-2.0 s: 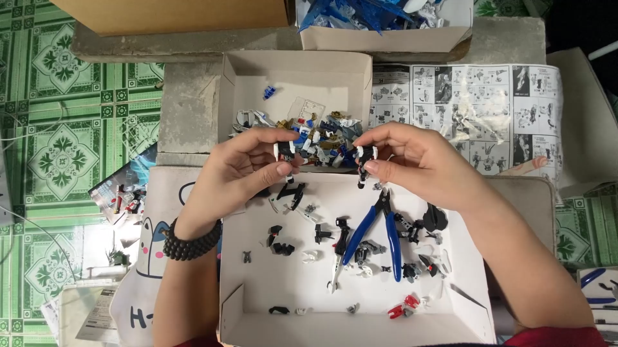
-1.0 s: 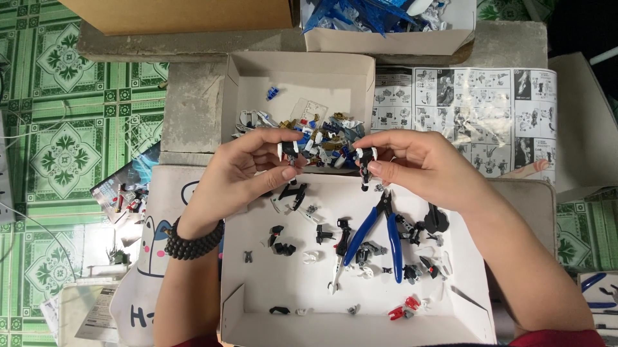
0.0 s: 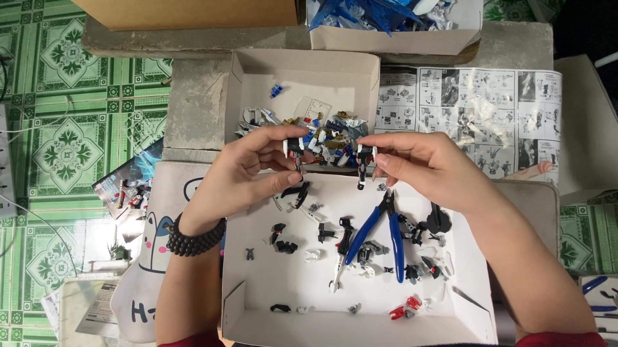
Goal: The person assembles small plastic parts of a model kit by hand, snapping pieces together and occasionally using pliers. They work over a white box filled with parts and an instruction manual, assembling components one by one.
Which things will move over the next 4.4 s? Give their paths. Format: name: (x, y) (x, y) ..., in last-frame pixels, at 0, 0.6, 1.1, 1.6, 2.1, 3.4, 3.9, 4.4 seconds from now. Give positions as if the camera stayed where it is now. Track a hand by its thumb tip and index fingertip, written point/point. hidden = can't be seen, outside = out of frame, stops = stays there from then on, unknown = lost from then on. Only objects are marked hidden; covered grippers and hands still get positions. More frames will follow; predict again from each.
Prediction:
black and white model limb assembly: (295, 154) (295, 154) (294, 153) (296, 151) (298, 152) (306, 180) (407, 247) (431, 286)
black and white model limb assembly: (364, 162) (364, 163) (363, 165) (353, 202) (355, 197) (338, 198) stops
left hand: (300, 181)/(307, 129) (298, 180)/(306, 129) (298, 174)/(306, 125) (296, 174)/(306, 122) (294, 187)/(305, 123) (323, 205)/(352, 147) (351, 272)/(419, 234) (378, 342)/(374, 338)
right hand: (382, 161)/(365, 143) (381, 163)/(366, 144) (379, 164)/(365, 146) (372, 200)/(348, 189) (372, 197)/(351, 181) (420, 201)/(409, 160) (399, 261)/(410, 189) (409, 303)/(417, 277)

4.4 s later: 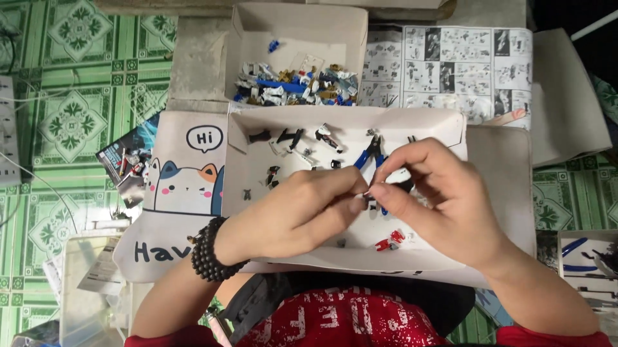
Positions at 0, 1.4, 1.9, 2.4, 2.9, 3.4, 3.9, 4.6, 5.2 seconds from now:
small red, grey and white model foot piece: hidden hidden hidden (374, 220) (366, 224) (325, 174) (337, 149) (391, 137) (447, 185)
left hand: (351, 206)/(349, 211) (311, 227)/(319, 215) (357, 220)/(356, 207) (359, 226)/(362, 218) (353, 237)/(357, 223) (321, 188)/(315, 173) (331, 162)/(321, 151) (378, 159)/(366, 149) (375, 193)/(371, 201)
right hand: (381, 197)/(386, 172) (377, 190)/(377, 189) (363, 201)/(340, 194) (381, 198)/(344, 197) (376, 204)/(342, 199) (378, 179)/(369, 167) (365, 169)/(358, 153) (389, 155)/(387, 134) (452, 192)/(444, 163)

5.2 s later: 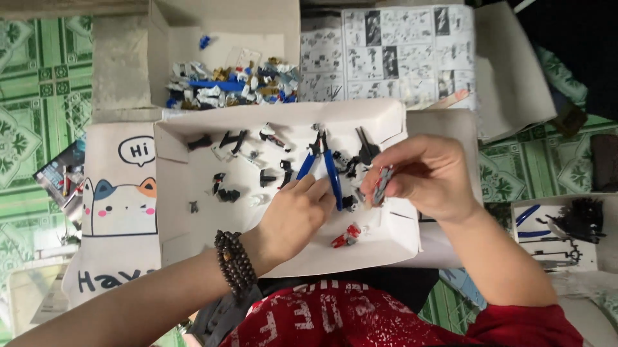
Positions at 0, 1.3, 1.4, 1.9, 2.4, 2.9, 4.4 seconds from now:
small red, grey and white model foot piece: (382, 185) (343, 219) (343, 218) (333, 218) (328, 167) (317, 159) (320, 171)
left hand: (323, 199)/(320, 207) (319, 229)/(314, 220) (319, 230)/(314, 218) (313, 246)/(325, 240) (287, 201)/(311, 191) (291, 182)/(296, 168) (294, 194)/(295, 182)
right hand: (388, 193)/(379, 162) (355, 226)/(359, 209) (355, 226)/(356, 209) (347, 217)/(330, 205) (338, 174)/(331, 154) (332, 164)/(333, 139) (333, 181)/(337, 165)

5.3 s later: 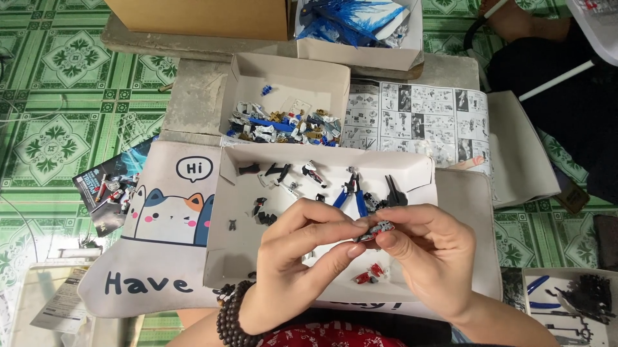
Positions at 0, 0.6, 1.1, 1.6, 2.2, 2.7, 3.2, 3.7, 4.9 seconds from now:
small red, grey and white model foot piece: (377, 230) (375, 237) (373, 242) (368, 252) (369, 240) (365, 235) (365, 231) (366, 231) (359, 232)
left hand: (360, 252)/(361, 230) (353, 255)/(359, 240) (349, 252)/(356, 241) (364, 269)/(354, 251) (364, 253)/(358, 244) (353, 252)/(353, 239) (343, 251)/(347, 239) stops
right hand: (386, 240)/(385, 215) (383, 248)/(387, 224) (380, 251)/(386, 229) (372, 257)/(375, 236) (377, 250)/(387, 233) (373, 245)/(381, 228) (377, 239)/(382, 220) (376, 239)/(382, 223) (366, 238)/(370, 230)

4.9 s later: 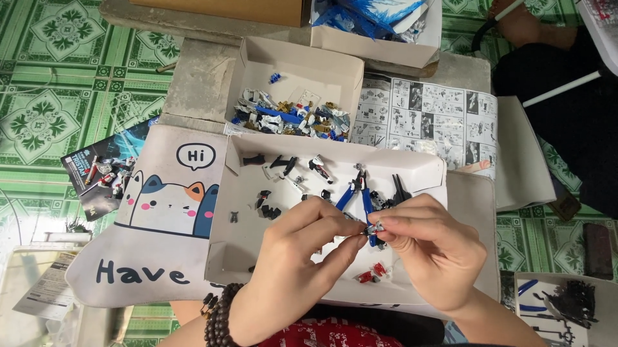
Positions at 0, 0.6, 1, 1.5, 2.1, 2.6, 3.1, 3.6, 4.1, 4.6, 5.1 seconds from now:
small red, grey and white model foot piece: (374, 228) (368, 226) (367, 232) (369, 236) (369, 245) (371, 241) (372, 236) (374, 235) (381, 238) (386, 226) (379, 242)
left hand: (359, 242)/(360, 234) (353, 238)/(361, 229) (350, 243)/(356, 239) (358, 247)/(360, 243) (358, 249)/(358, 252) (360, 247)/(358, 245) (358, 255)/(363, 246) (358, 255)/(363, 235) (362, 267)/(372, 237) (367, 262)/(374, 239) (365, 253)/(358, 218)
right hand: (378, 235)/(385, 227) (374, 233)/(377, 219) (378, 234)/(375, 220) (379, 238)/(375, 224) (377, 251)/(376, 233) (379, 246)/(376, 229) (381, 241)/(379, 222) (380, 241)/(383, 223) (389, 248)/(388, 230) (389, 238)/(398, 220) (386, 252)/(403, 239)

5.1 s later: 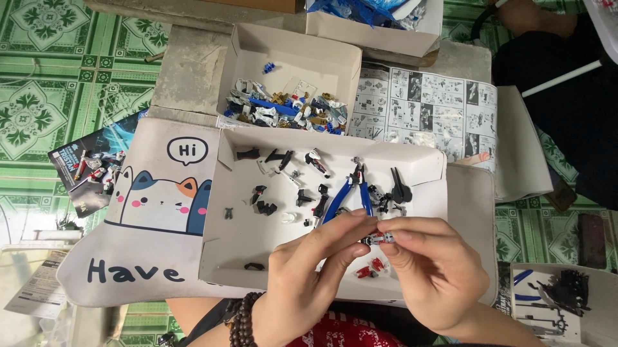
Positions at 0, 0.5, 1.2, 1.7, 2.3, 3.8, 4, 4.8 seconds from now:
small red, grey and white model foot piece: (378, 239) (380, 247) (372, 253) (363, 256) (373, 248) (357, 263) (351, 270) (301, 196)
left hand: (363, 250)/(357, 215) (362, 258)/(364, 251) (356, 259)/(358, 249) (348, 256)/(353, 250) (348, 258)/(358, 227) (346, 277)/(347, 279) (343, 280)/(348, 285) (300, 219)/(301, 211)
right hand: (384, 248)/(402, 235) (387, 255)/(402, 243) (385, 259)/(387, 253) (377, 267)/(374, 258) (376, 252)/(377, 238) (360, 262)/(358, 252) (356, 265)/(355, 256) (342, 189)/(332, 170)

